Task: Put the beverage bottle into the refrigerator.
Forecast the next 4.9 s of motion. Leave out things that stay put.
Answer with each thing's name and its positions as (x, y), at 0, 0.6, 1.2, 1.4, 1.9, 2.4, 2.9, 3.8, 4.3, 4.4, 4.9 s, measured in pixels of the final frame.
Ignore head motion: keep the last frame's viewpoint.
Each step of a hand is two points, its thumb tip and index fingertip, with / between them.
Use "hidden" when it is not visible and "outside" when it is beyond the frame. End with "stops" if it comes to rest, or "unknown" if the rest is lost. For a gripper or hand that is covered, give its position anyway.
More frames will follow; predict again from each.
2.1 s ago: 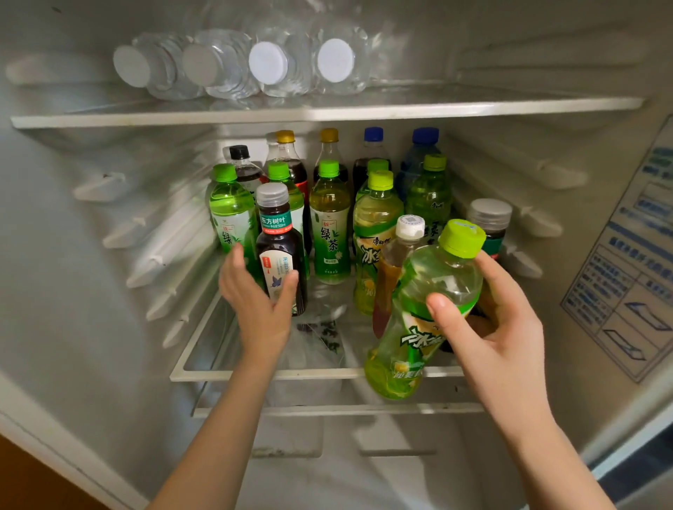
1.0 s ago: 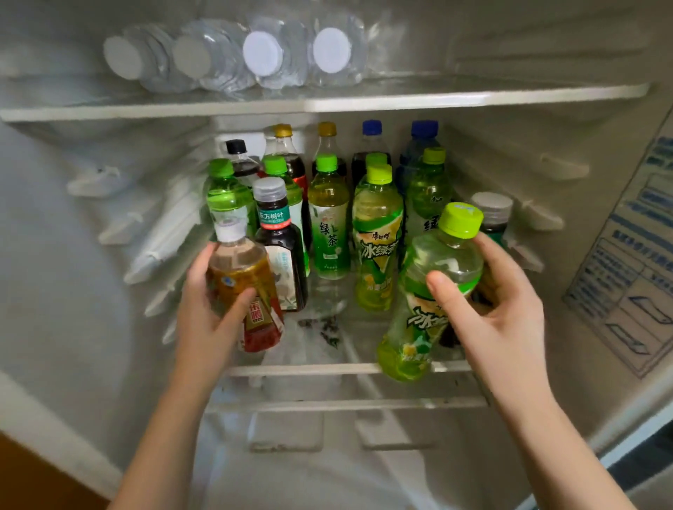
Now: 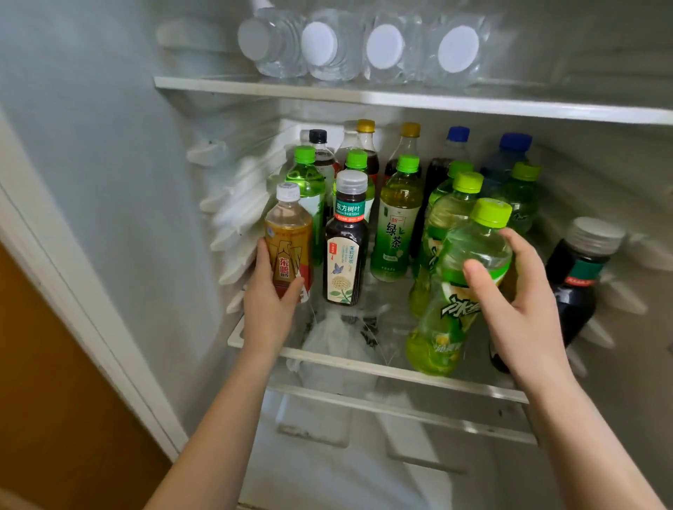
green iced tea bottle with lime cap: (459, 291) (463, 290) (460, 289) (461, 289) (494, 297) (488, 289) (488, 270) (510, 256) stops
green iced tea bottle with lime cap: (446, 223) (446, 223) (446, 223) (446, 223) (455, 243) (441, 244) (432, 248) (428, 244) stops
dark tea bottle with black-patterned label: (566, 291) (566, 291) (566, 291) (566, 291) (566, 291) (566, 291) (566, 291) (574, 292) (597, 315) (596, 319) (610, 329)
left hand: (301, 273)/(262, 234) (295, 272)/(259, 249) (297, 271)/(262, 247) (294, 279)/(271, 259) (442, 288)/(415, 239) (440, 292)/(411, 247) (436, 291)/(405, 250) (433, 296)/(396, 249) (487, 305)/(478, 270) (493, 309)/(475, 271) (499, 295)/(477, 263)
right hand: (472, 267)/(496, 222) (476, 267)/(497, 221) (468, 268)/(495, 219) (439, 292)/(495, 222) (471, 299)/(535, 230) (470, 289)/(522, 223) (480, 249)/(498, 187) (536, 265)/(612, 223) (547, 312)/(639, 280) (549, 318)/(645, 280) (556, 334)/(661, 302)

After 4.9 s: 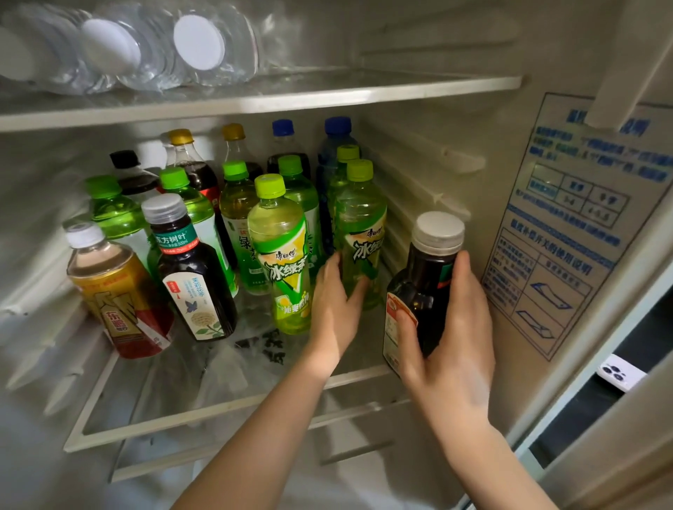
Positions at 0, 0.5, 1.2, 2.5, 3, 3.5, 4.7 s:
green iced tea bottle with lime cap: (361, 236) (362, 235) (345, 232) stops
green iced tea bottle with lime cap: (281, 254) (281, 254) (281, 254) (307, 242) stops
dark tea bottle with black-patterned label: (421, 298) (418, 294) (409, 286) (406, 290) (377, 301) (361, 308) (247, 263)
left hand: (364, 277)/(339, 251) (361, 277)/(340, 251) (300, 304)/(277, 283) (321, 303)/(288, 264) (347, 343)/(342, 303) (372, 353)/(349, 301) (222, 318)/(186, 285)
right hand: (401, 306)/(461, 253) (401, 303)/(457, 248) (392, 294)/(443, 239) (385, 293)/(436, 235) (437, 304)/(399, 273) (430, 297)/(390, 294) (247, 314)/(285, 266)

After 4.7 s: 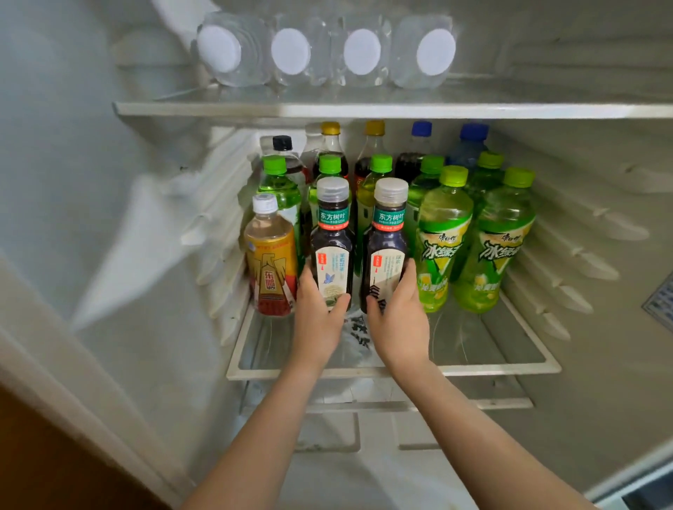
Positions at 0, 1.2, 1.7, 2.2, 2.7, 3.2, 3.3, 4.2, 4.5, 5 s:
left hand: (348, 294)/(319, 260) (290, 295)/(258, 266) (294, 295)/(249, 255) (302, 296)/(254, 260) (309, 299)/(272, 268) (348, 335)/(340, 310) (387, 377)/(386, 351) unknown
right hand: (371, 294)/(411, 257) (370, 303)/(409, 268) (366, 297)/(400, 275) (366, 296)/(405, 270) (364, 291)/(400, 276) (432, 392)/(435, 360) (482, 447)/(481, 413) unknown

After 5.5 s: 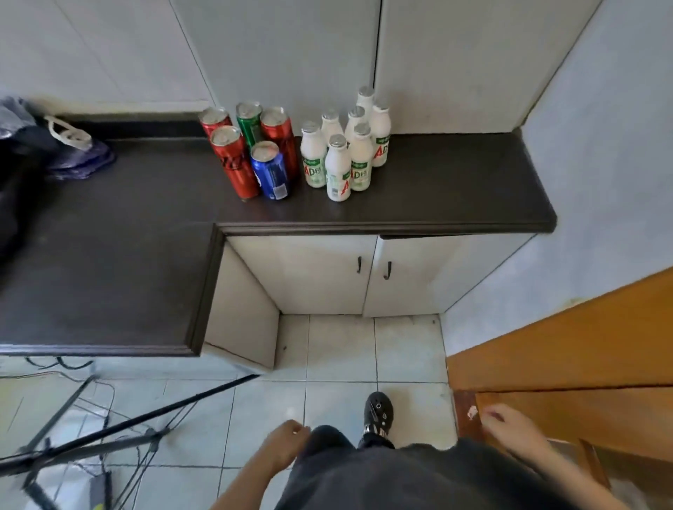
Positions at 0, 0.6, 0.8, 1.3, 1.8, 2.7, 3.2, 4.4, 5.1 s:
tall red cola can: (236, 163) (236, 163) (236, 163) (239, 162) (215, 192) outside outside hidden hidden
blue Pepsi can: (270, 170) (270, 170) (270, 170) (272, 169) (274, 182) (178, 416) outside hidden hidden
left hand: (305, 428)/(299, 444) (268, 231)/(262, 227) (236, 177)/(220, 169) (242, 143)/(211, 120) (205, 158)/(178, 152) outside outside unknown
right hand: (482, 413)/(479, 417) (371, 268)/(367, 269) (318, 210)/(314, 208) (251, 170)/(274, 139) (252, 184)/(274, 158) (182, 440)/(141, 419) outside unknown

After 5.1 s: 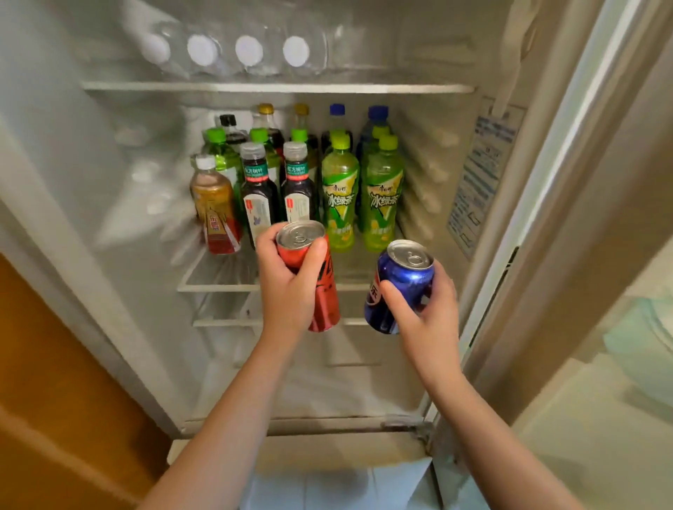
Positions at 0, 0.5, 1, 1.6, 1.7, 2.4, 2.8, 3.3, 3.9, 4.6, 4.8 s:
tall red cola can: (310, 276) (319, 230) (322, 233) (328, 239) stops
blue Pepsi can: (399, 287) (374, 244) stops
left hand: (320, 241)/(294, 224) (336, 202)/(310, 188) (340, 208)/(311, 193) (341, 339)/(337, 317) (365, 366)/(366, 349) outside unknown
right hand: (379, 283)/(405, 254) (357, 239)/(383, 223) (351, 239)/(380, 220) (403, 326)/(414, 300) (425, 374)/(431, 347) unknown

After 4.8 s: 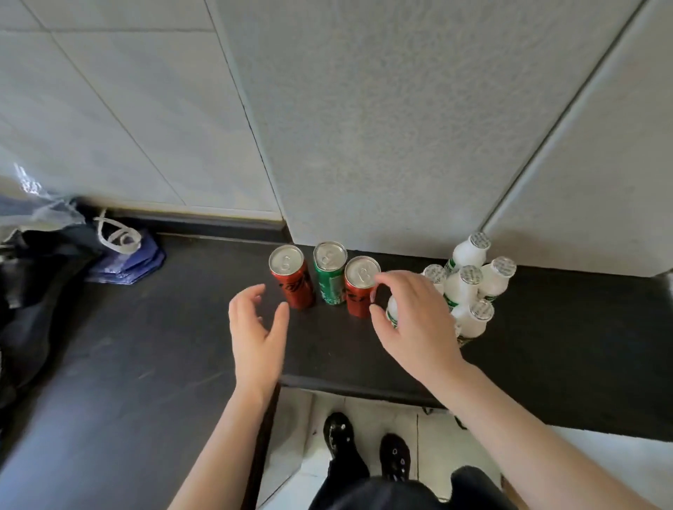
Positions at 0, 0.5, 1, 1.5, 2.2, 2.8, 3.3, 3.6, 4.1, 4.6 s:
tall red cola can: (292, 277) (293, 269) (261, 273) (205, 411) outside hidden hidden hidden hidden hidden
tall red cola can: (361, 286) (361, 283) (366, 278) (337, 323) outside hidden hidden hidden hidden hidden
left hand: (283, 305)/(266, 286) (302, 276)/(275, 241) (269, 270)/(227, 241) (207, 418)/(133, 421) unknown
right hand: (372, 305)/(377, 279) (343, 288)/(362, 246) (348, 277)/(369, 233) (328, 367)/(329, 284) outside unknown

